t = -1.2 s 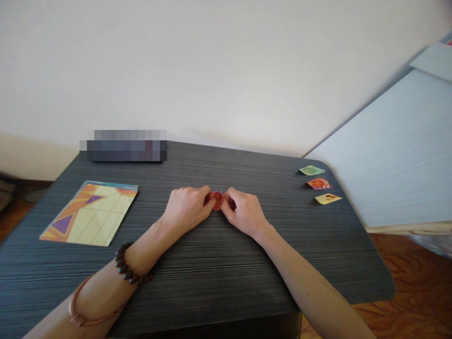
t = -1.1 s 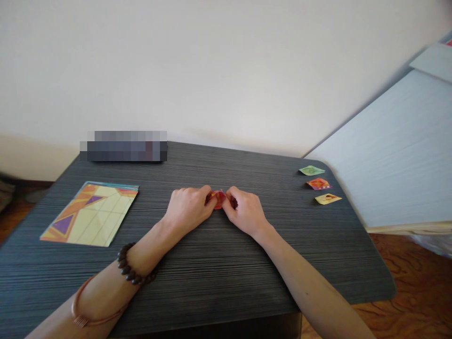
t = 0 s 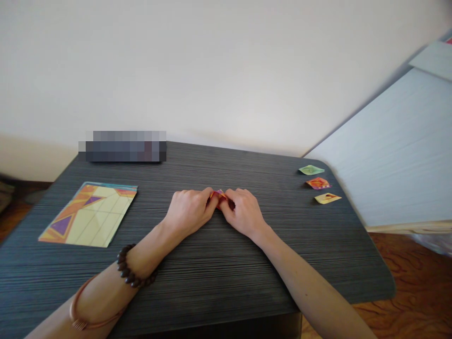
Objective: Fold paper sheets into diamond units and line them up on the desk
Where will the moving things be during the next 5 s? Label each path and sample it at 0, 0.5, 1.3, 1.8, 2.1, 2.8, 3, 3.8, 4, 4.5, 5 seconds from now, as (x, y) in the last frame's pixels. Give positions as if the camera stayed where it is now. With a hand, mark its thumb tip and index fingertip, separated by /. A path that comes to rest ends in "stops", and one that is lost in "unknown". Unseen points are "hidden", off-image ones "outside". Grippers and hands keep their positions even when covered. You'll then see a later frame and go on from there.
left hand: (216, 196)/(208, 202) (216, 196)/(207, 203) (213, 195)/(215, 195) (224, 191)/(224, 191) (223, 198)/(222, 187) (221, 195)/(224, 196) (222, 196)/(224, 195) (224, 204)/(222, 206) (224, 206)/(222, 209) (223, 205)/(222, 212) (223, 208)/(222, 215)
right hand: (222, 198)/(227, 207) (222, 199)/(228, 208) (228, 196)/(228, 199) (226, 196)/(230, 200) (228, 197)/(230, 199) (229, 195)/(228, 198) (227, 197)/(227, 199) (227, 197)/(227, 198) (228, 196)/(227, 200) (225, 198)/(221, 194) (227, 196)/(222, 195)

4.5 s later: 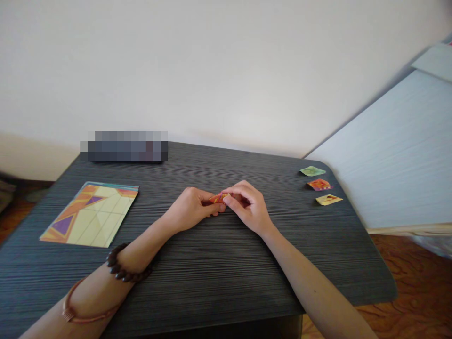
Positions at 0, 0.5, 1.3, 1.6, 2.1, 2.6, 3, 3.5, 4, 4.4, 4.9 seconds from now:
orange and purple folded paper unit: (220, 199) (221, 201) (223, 201) (222, 199) (224, 188) (223, 181) (223, 185) (217, 188) (222, 191) (220, 192) (220, 199)
left hand: (224, 206)/(223, 213) (224, 208)/(223, 215) (223, 196)/(224, 198) (222, 193)/(223, 195) (212, 180)/(213, 181) (206, 174)/(205, 176) (212, 181)/(208, 173) (220, 194)/(217, 182) (220, 195)/(220, 188) (219, 193)/(218, 187) (216, 199)/(215, 195)
right hand: (226, 199)/(223, 195) (228, 197)/(223, 196) (230, 196)/(228, 199) (228, 196)/(226, 199) (239, 186)/(237, 187) (243, 183)/(241, 182) (241, 187)/(240, 185) (237, 192)/(234, 190) (228, 198)/(231, 190) (230, 195)/(231, 190) (228, 198)/(226, 198)

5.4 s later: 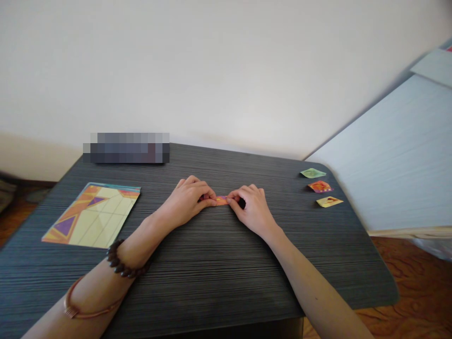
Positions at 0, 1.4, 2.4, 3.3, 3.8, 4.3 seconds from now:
left hand: (217, 202)/(214, 202) (216, 202)/(218, 197) (214, 203)/(216, 203) (215, 203)/(216, 203) (208, 202)/(217, 203) (213, 202)/(218, 197)

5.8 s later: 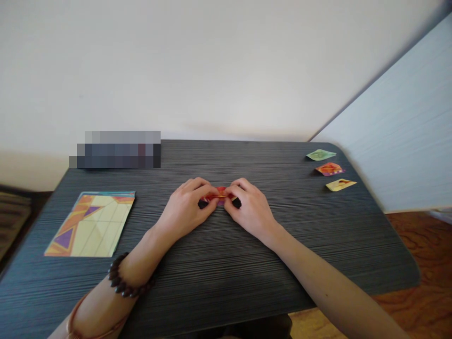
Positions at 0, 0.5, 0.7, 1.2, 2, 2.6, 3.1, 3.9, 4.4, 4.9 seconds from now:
orange and purple folded paper unit: (221, 196) (221, 194) (221, 193) (221, 193) (220, 193) (221, 194) (223, 185) (232, 181) (328, 198) (345, 200)
left hand: (214, 198)/(217, 195) (216, 196)/(217, 195) (216, 196)/(217, 194) (216, 196)/(218, 194) (214, 199)/(217, 188) (203, 185)/(208, 185) (205, 188)/(204, 185) (209, 186)/(206, 189) (231, 204)/(230, 203) (230, 204)/(232, 204)
right hand: (229, 198)/(225, 196) (227, 197)/(224, 195) (226, 196)/(224, 194) (227, 197)/(224, 194) (230, 194)/(226, 189) (238, 190)/(234, 194) (240, 186)/(240, 178) (255, 181)/(249, 175) (364, 204)/(354, 197) (369, 202)/(370, 193)

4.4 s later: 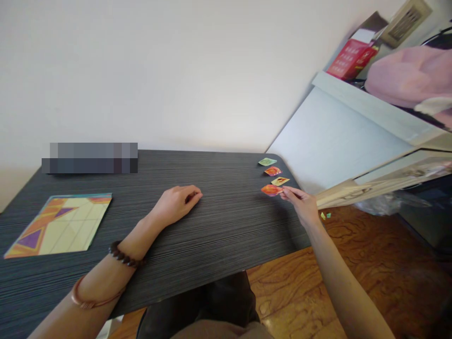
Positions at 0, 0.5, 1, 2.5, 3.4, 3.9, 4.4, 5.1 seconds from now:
orange and purple folded paper unit: (271, 190) (284, 193) stops
yellow paper sheet with orange and purple pattern: (60, 226) (60, 226) (60, 226) hidden (194, 184) (195, 188) (196, 196) (196, 201)
left hand: (200, 196)/(200, 198) (199, 196)/(201, 197) (198, 198)/(202, 194) (101, 197)/(92, 204) (182, 175)/(187, 175) (181, 176)/(183, 175) (183, 195)/(183, 185) (179, 191)/(185, 184)
right hand: (288, 190)/(285, 188) (295, 191)/(297, 186) (264, 191)/(262, 188) (196, 186)/(193, 180) (206, 179)/(202, 180) (208, 184)/(198, 180) (210, 196)/(198, 186) (211, 202)/(190, 194)

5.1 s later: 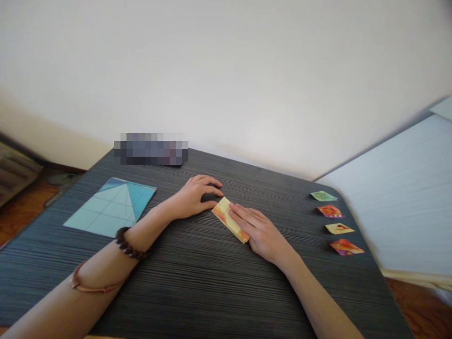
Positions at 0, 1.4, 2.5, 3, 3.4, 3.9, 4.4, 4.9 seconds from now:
left hand: (217, 203)/(225, 196) (219, 204)/(224, 198) (221, 210)/(226, 203) (220, 210)/(226, 203) (220, 209)/(226, 202) (220, 209)/(226, 202) (218, 210)/(227, 197) (224, 212)/(224, 203)
right hand: (249, 228)/(229, 212) (249, 229)/(226, 215) (247, 231)/(228, 216) (237, 217)/(228, 206) (237, 220)/(232, 209) (251, 228)/(242, 216) (241, 217)/(237, 207) (236, 210)/(236, 207)

